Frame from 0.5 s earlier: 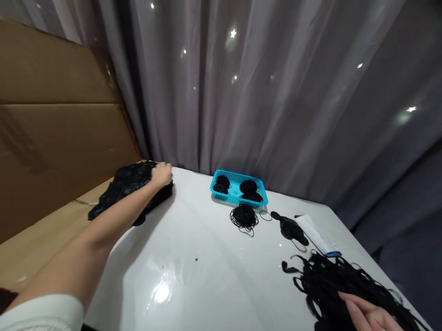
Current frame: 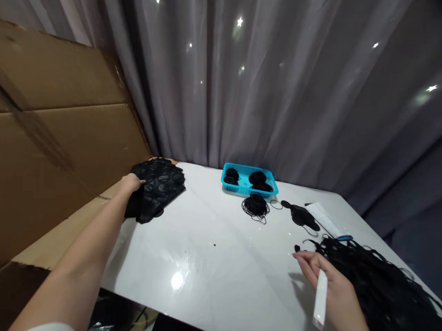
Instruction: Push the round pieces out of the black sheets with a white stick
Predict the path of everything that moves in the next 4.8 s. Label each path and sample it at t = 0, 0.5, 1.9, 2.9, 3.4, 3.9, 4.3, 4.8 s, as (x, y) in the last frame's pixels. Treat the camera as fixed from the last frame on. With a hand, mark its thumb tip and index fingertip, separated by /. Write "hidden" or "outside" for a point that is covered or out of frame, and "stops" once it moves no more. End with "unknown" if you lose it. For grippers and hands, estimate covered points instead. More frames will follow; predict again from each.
white stick: (320, 296) (280, 275) (348, 226) (340, 275) (301, 259) (299, 258) (310, 230) (289, 232)
black sheet with round pieces: hidden hidden (245, 203) (226, 249) (216, 247) stops
round black piece: hidden hidden hidden (279, 259) (289, 251) (299, 244) (306, 239) hidden
right hand: (298, 258)/(312, 277) (260, 245)/(272, 260) (307, 201)/(340, 209) (311, 253)/(296, 258) (280, 260)/(286, 265) (278, 260)/(286, 267) (302, 233)/(298, 237) (274, 234)/(279, 240)

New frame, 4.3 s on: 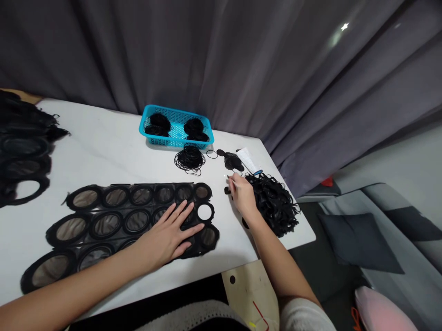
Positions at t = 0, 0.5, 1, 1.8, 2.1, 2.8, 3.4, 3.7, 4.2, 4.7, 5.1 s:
white stick: (233, 180) (216, 187) (210, 187) (200, 187) (199, 187) (210, 199) (201, 210) (200, 212) (193, 225) (234, 229) (228, 233)
left hand: (192, 242)/(204, 225) (194, 221)/(199, 202) (195, 221)/(199, 202) (174, 227)/(181, 207) unknown
right hand: (226, 184)/(224, 189) (202, 192)/(207, 196) (201, 195)/(201, 200) (184, 195)/(190, 200) (182, 196)/(188, 200) (196, 198)/(194, 203) (184, 219)/(188, 225) (184, 221)/(187, 226) (190, 214)/(187, 220) (219, 226)/(215, 229) (211, 241)/(215, 246)

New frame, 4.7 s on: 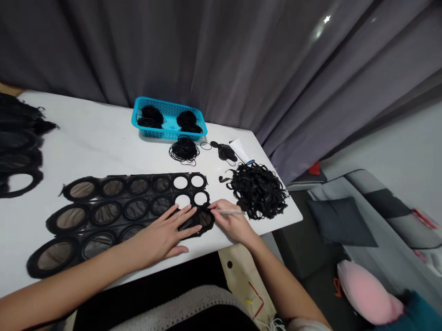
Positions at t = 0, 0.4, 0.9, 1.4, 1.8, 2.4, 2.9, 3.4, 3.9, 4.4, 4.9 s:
white stick: (228, 212) (223, 216) (222, 217) (237, 204) (207, 223) (203, 223) (206, 225) (203, 221) (197, 250) (265, 193) (255, 192)
round black piece: (204, 219) (206, 221) (205, 220) (220, 199) hidden hidden hidden hidden hidden hidden hidden
round black piece: (185, 230) (185, 230) (185, 230) (185, 230) (185, 230) (184, 231) (183, 229) (183, 230) (185, 228) (243, 195) hidden
left hand: (188, 249)/(202, 228) (188, 252)/(205, 234) (189, 252)/(206, 232) (188, 252)/(205, 234) (169, 266)/(186, 240) (169, 267)/(186, 243) (169, 266)/(186, 244) (169, 266)/(186, 244) (169, 265)/(186, 244) (173, 274)/(196, 258) (149, 270)/(165, 242)
right hand: (214, 210)/(210, 214) (208, 224)/(211, 228) (206, 225)/(211, 228) (227, 201)/(221, 202) (192, 223)/(187, 225) (185, 235)/(188, 238) (185, 237)/(189, 241) (184, 234)/(191, 237) (187, 232)/(182, 236) (244, 189)/(245, 195) (253, 188)/(253, 192)

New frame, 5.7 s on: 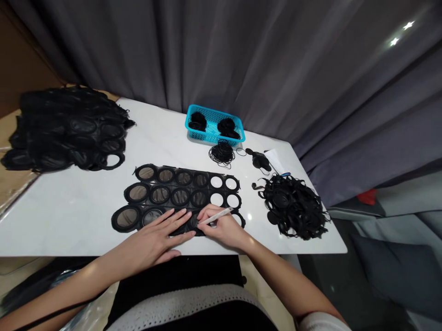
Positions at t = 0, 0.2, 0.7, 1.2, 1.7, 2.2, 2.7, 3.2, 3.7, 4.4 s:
white stick: (217, 216) (217, 215) (220, 201) (214, 192) (214, 192) (214, 194) (221, 182) (213, 174) (212, 177) (196, 173)
round black piece: (197, 222) (197, 223) (210, 200) hidden hidden hidden hidden hidden hidden hidden
round black piece: (200, 198) (200, 198) (200, 198) (198, 200) (199, 198) (199, 199) (209, 184) hidden hidden hidden
left hand: (179, 251)/(196, 234) (180, 251)/(196, 235) (177, 251)/(195, 236) (188, 225)/(199, 208) (187, 226)/(199, 209) (187, 225)/(200, 209) (186, 225)/(198, 210) (189, 205)/(196, 189) (189, 205)/(197, 189) (174, 205)/(180, 188)
right hand: (199, 225)/(204, 230) (199, 225)/(204, 229) (214, 202)/(210, 205) (200, 200)/(206, 203) (200, 201)/(207, 204) (200, 201)/(206, 204) (215, 182)/(210, 184) (200, 180)/(202, 183) (198, 183)/(200, 187) (185, 176)/(185, 180)

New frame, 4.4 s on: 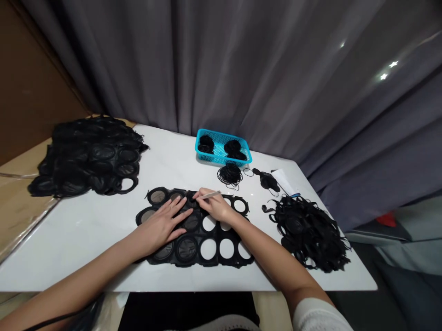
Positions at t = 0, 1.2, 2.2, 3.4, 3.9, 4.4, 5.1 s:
white stick: (209, 195) (207, 212) (221, 180) (192, 194) (188, 194) (182, 213) (295, 210)
round black piece: (192, 222) (191, 220) (205, 184) hidden hidden hidden hidden
round black piece: (177, 197) (177, 197) (177, 197) (174, 199) (172, 200) (174, 199) (267, 208)
left hand: (186, 229)/(193, 210) (179, 248)/(191, 230) (177, 252)/(189, 233) (170, 228)/(176, 210) (168, 229)/(176, 211) (167, 229)/(174, 212) (164, 194)/(165, 193)
right hand: (198, 198)/(198, 202) (197, 213)/(196, 218) (206, 186)/(203, 190) (177, 201)/(180, 204) (174, 204)/(179, 207) (176, 204)/(170, 207) (270, 203)/(269, 204)

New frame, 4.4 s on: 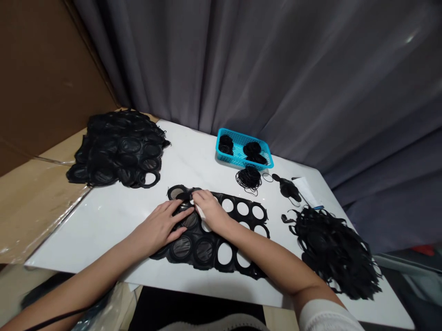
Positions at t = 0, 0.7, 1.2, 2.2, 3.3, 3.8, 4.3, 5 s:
white stick: (200, 211) (325, 225) (236, 199) (191, 188) (182, 211) (183, 218) (183, 226) (176, 239)
round black piece: (193, 196) (292, 218) hidden hidden hidden hidden hidden hidden
left hand: (186, 226)/(193, 209) (186, 191)/(185, 190) (199, 210)/(197, 207) (172, 227)/(180, 215) (161, 246)/(167, 231) (160, 246)/(168, 230) (149, 268)/(158, 258) (147, 280)/(158, 267)
right hand: (195, 202)/(190, 204) (295, 213)/(293, 214) (214, 204)/(221, 207) (177, 199)/(180, 199) (168, 222)/(171, 225) (167, 226)/(166, 231) (167, 230)/(166, 235) (157, 256)/(165, 261)

